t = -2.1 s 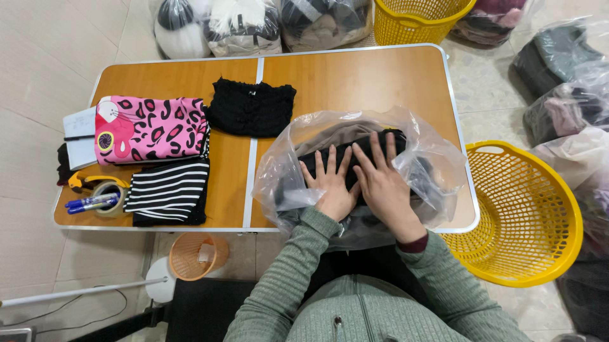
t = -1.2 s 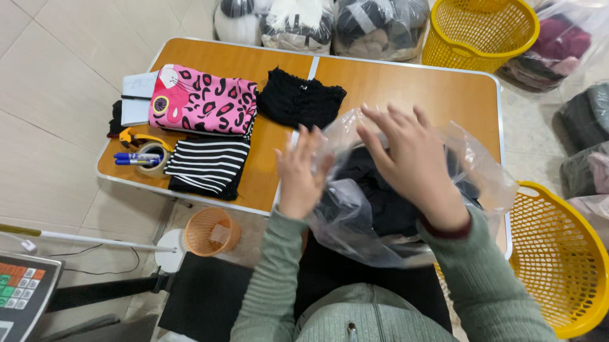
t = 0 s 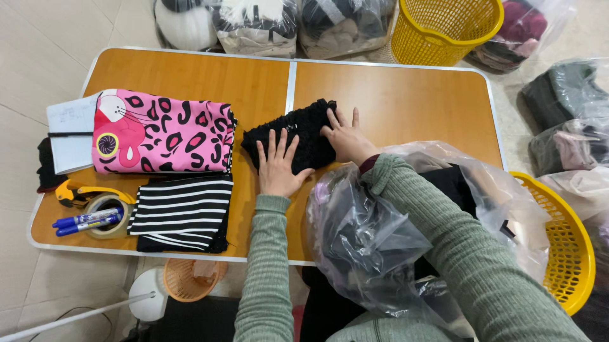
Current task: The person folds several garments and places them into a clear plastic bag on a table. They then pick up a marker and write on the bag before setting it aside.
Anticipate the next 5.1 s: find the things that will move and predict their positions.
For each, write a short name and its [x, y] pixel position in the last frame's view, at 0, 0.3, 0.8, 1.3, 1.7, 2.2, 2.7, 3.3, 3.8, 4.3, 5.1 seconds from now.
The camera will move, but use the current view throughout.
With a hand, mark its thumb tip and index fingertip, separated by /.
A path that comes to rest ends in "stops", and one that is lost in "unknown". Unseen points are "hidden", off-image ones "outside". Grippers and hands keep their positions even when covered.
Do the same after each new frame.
clear plastic bag of clothes: [423, 228] [423, 228] [423, 228] [423, 228] [423, 228] [423, 228] [423, 228] [452, 242] [408, 220] [436, 219] [436, 223]
black ruffled garment: [290, 136] [293, 134] [285, 152] [388, 154] [450, 214] [447, 224] [453, 225] [446, 222] [439, 215] [432, 221] [446, 236]
left hand: [312, 171]/[295, 135] [314, 173]/[295, 136] [281, 189]/[282, 159] [346, 171]/[365, 135] [420, 263]/[448, 230] [435, 296]/[444, 255] [472, 246]/[469, 199] [469, 249]/[468, 209] [468, 249]/[471, 208] [468, 250]/[462, 212] [439, 238]/[428, 205]
right hand: [339, 150]/[324, 133] [338, 154]/[314, 126] [317, 133]/[316, 132] [443, 119]/[415, 103] [497, 219]/[464, 204] [506, 249]/[472, 209] [526, 219]/[510, 181] [592, 175]/[581, 150] [491, 151]/[485, 153] [444, 208]/[448, 176] [439, 216]/[444, 184]

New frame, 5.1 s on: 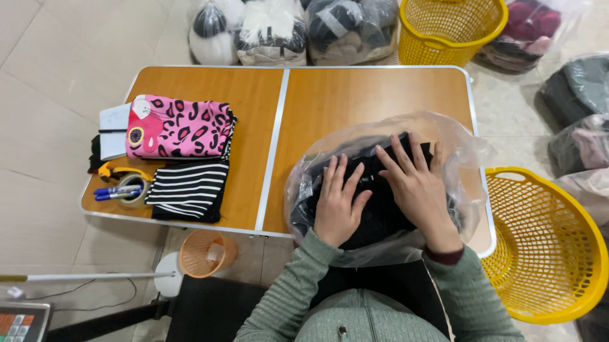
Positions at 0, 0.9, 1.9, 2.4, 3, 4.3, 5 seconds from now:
clear plastic bag of clothes: [383, 188] [368, 190] [374, 200] [360, 191] [362, 187] [363, 187] [357, 195]
black ruffled garment: [376, 190] [364, 190] [358, 198] [357, 192] [367, 190] [372, 177] [372, 178]
left hand: [369, 191]/[360, 164] [269, 181]/[263, 170] [321, 175]/[318, 150] [281, 164]/[278, 163] [303, 203]/[306, 199] [378, 205]/[353, 161] [395, 241]/[386, 203]
right hand: [378, 177]/[379, 148] [332, 245]/[334, 188] [374, 183]/[378, 154] [376, 179]/[382, 150] [390, 187]/[388, 163] [399, 177]/[421, 146] [406, 179]/[420, 154]

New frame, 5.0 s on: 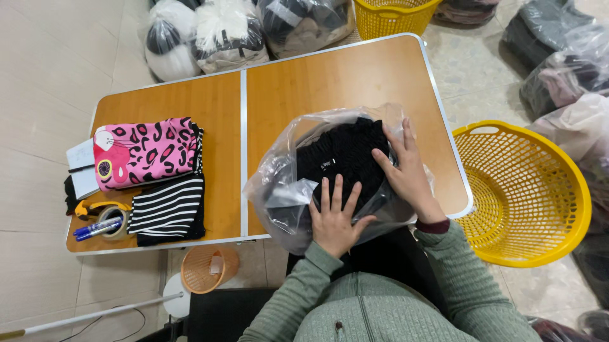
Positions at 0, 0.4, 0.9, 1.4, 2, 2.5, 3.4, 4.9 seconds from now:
clear plastic bag of clothes: [335, 179] [330, 165] [344, 155] stops
black ruffled garment: [343, 160] [330, 156] stops
pink leopard-print garment: [146, 152] [146, 152] [146, 152] [146, 152] [132, 146] [151, 139] [210, 134] [229, 122]
left hand: [376, 217]/[359, 181] [347, 210]/[339, 176] [264, 226]/[252, 207] [196, 212]/[174, 199] [199, 207]/[178, 192] [197, 204]/[178, 191] [203, 178]/[182, 151] [165, 121]/[173, 112]
right hand: [375, 153]/[384, 126] [369, 165]/[388, 130] [287, 225]/[283, 190] [209, 254]/[189, 225] [179, 171]/[150, 153] [187, 153]/[167, 141] [257, 151]/[230, 124] [263, 60]/[265, 63]

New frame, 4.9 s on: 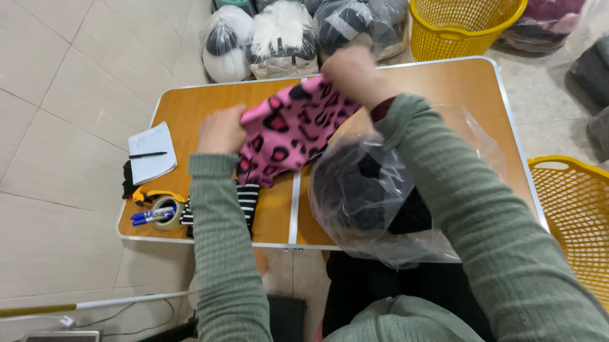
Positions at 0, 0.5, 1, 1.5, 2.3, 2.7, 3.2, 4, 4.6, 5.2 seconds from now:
clear plastic bag of clothes: [404, 188] [404, 188] [404, 188] [420, 197] [443, 195] [443, 195] [443, 195] [411, 190] [413, 190] [420, 192]
pink leopard-print garment: [290, 128] [409, 164] [406, 171] [390, 170] [402, 178] [412, 176] [406, 164] [405, 162] [406, 175] [404, 180]
left hand: [238, 121]/[245, 113] [358, 193]/[379, 174] [395, 224]/[404, 180] [406, 171]/[403, 154] [445, 213]/[444, 179] [345, 211]/[335, 192] [352, 215]/[345, 198] [305, 169]/[313, 165] [306, 170]/[313, 171] [352, 178]/[347, 167]
right hand: [335, 73]/[336, 76] [481, 166]/[458, 150] [470, 190]/[475, 154] [468, 197]/[503, 172] [515, 181]/[578, 147] [355, 240]/[356, 183] [396, 172]/[390, 172] [399, 182]/[391, 174] [360, 184]/[370, 175] [367, 202]/[366, 192]

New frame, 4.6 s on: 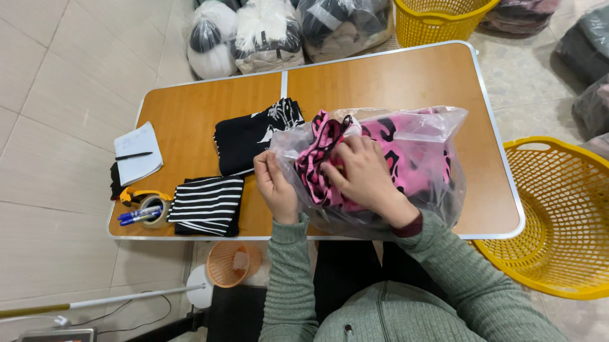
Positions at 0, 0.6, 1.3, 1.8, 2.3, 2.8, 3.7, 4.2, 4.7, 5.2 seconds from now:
clear plastic bag of clothes: [371, 171] [374, 172] [380, 174] [400, 171] [390, 173] [391, 175] [387, 174] [386, 165] stops
pink leopard-print garment: [366, 157] [369, 163] [360, 167] [365, 163] [365, 166] [365, 169] [371, 170] [373, 161] stops
left hand: [270, 158]/[278, 159] [313, 163]/[307, 152] [379, 174]/[360, 142] [415, 204]/[420, 157] [418, 218]/[433, 160] [429, 214]/[428, 159] [410, 217]/[407, 185] [266, 192]/[259, 180] [241, 167]/[229, 148] [241, 166]/[231, 136]
right hand: [322, 169]/[334, 159] [335, 187]/[334, 177] [388, 170]/[405, 135] [434, 207]/[427, 183] [455, 233]/[452, 233] [434, 236]/[442, 228] [424, 220]/[409, 189] [277, 170]/[276, 139] [279, 133]/[275, 129] [282, 127]/[287, 128]

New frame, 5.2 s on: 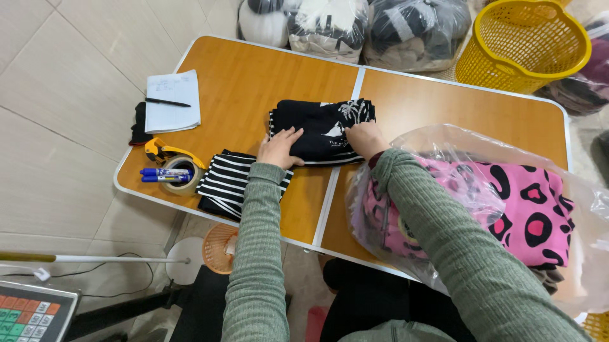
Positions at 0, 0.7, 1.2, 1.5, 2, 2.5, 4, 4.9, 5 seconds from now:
clear plastic bag of clothes: [471, 214] [471, 214] [471, 214] [471, 214] [458, 227] [489, 224] [454, 223] [456, 231] [459, 234]
black shirt with white beach print: [322, 130] [331, 132] [526, 156] [519, 207] [530, 223] [510, 223] [488, 218] [490, 228] [493, 232]
left hand: [301, 165]/[300, 130] [296, 138]/[295, 117] [440, 188]/[474, 158] [441, 237]/[473, 212] [470, 262]/[490, 234] [554, 277]/[576, 235] [491, 209]/[472, 172] [488, 222]/[468, 182] [492, 223]/[472, 182]
right hand: [349, 134]/[353, 136] [383, 108]/[379, 103] [608, 188]/[593, 162] [589, 251]/[577, 213] outside/[608, 231] outside [497, 215]/[507, 187] [499, 227]/[514, 199] [498, 229]/[513, 200]

